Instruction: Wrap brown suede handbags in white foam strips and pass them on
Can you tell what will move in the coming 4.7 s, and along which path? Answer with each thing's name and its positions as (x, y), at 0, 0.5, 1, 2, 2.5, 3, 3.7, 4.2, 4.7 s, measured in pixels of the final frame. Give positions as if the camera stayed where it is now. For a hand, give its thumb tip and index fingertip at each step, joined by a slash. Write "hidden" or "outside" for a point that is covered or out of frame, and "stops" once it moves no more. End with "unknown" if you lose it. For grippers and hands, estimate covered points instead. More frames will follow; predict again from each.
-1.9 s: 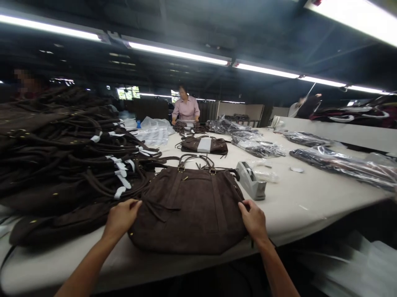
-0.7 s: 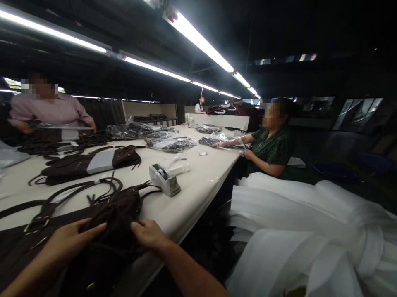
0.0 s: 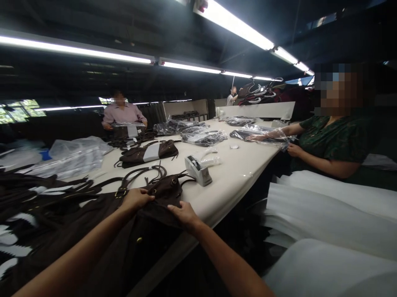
brown suede handbag: (109, 239) (110, 234) (110, 243) (117, 234) (116, 243) (111, 239) (131, 219) (138, 203) (119, 219)
left hand: (156, 196)/(154, 198) (161, 204)/(166, 202) (159, 200)/(163, 196) (175, 212)/(180, 205) (185, 235)/(187, 224) (159, 225)/(150, 218) (182, 240)/(180, 217) (183, 208)/(177, 191) (165, 204)/(171, 197)
right hand: (167, 205)/(169, 208) (175, 219)/(181, 210) (175, 232)/(178, 224) (166, 191)/(172, 193) (173, 181)/(172, 184) (171, 182)/(169, 185) (179, 212)/(179, 219) (176, 184)/(174, 193) (171, 215)/(178, 222)

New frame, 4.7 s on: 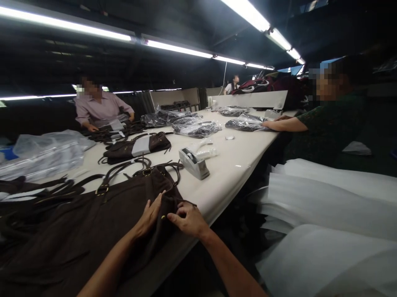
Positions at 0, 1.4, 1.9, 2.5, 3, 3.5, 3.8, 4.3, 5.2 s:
brown suede handbag: (105, 224) (111, 226) (110, 223) (100, 245) (86, 253) (104, 249) (112, 229) (112, 243) (106, 226)
left hand: (160, 202)/(166, 193) (163, 201)/(163, 186) (162, 203)/(166, 191) (182, 231)/(186, 211) (161, 252)/(167, 224) outside outside outside (62, 259)/(55, 253)
right hand: (168, 214)/(177, 220) (162, 180)/(165, 185) (162, 179)/(161, 178) (165, 174)/(168, 168) (145, 216)/(142, 215) (148, 282)/(150, 262) (187, 207)/(180, 209) (179, 248)/(178, 224) (167, 212)/(162, 205)

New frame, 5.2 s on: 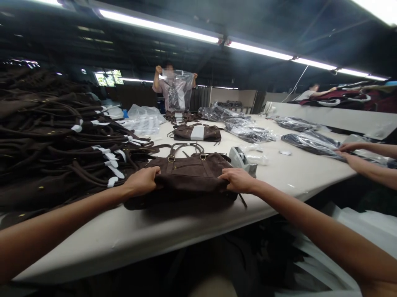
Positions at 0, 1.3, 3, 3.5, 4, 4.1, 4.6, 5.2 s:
left hand: (159, 186)/(157, 181) (168, 190)/(166, 190) (164, 219)/(175, 202) (165, 204)/(180, 190) unknown
right hand: (221, 191)/(218, 185) (203, 197)/(209, 183) (219, 205)/(207, 185) (212, 185)/(202, 177) (203, 184)/(198, 171) (204, 180)/(195, 170) (210, 192)/(197, 180) (189, 201)/(183, 190)

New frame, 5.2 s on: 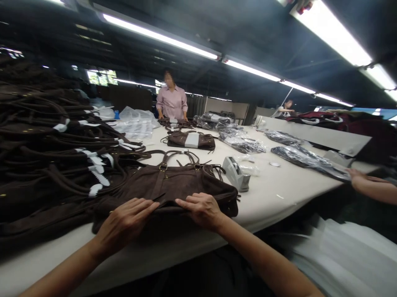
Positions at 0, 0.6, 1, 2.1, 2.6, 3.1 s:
brown suede handbag: (172, 194) (171, 200) (172, 206) (164, 208) (168, 214) (160, 214)
left hand: (147, 213)/(160, 205) (130, 234)/(148, 222) (131, 242)/(156, 223) (160, 247)/(173, 238) (154, 255)/(168, 242) (147, 254)/(169, 239)
right hand: (183, 212)/(177, 200) (227, 213)/(219, 210) (229, 227)/(218, 223) (195, 223)/(185, 207) (218, 210)/(220, 196) (223, 204)/(223, 199)

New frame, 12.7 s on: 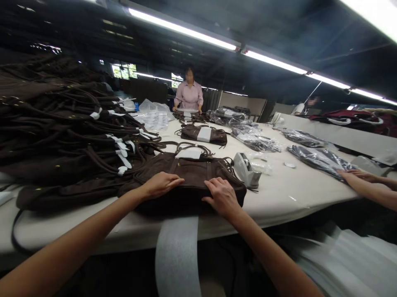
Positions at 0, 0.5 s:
left hand: (182, 183)/(181, 186) (160, 197)/(175, 194)
right hand: (203, 197)/(203, 183) (218, 198)/(203, 190)

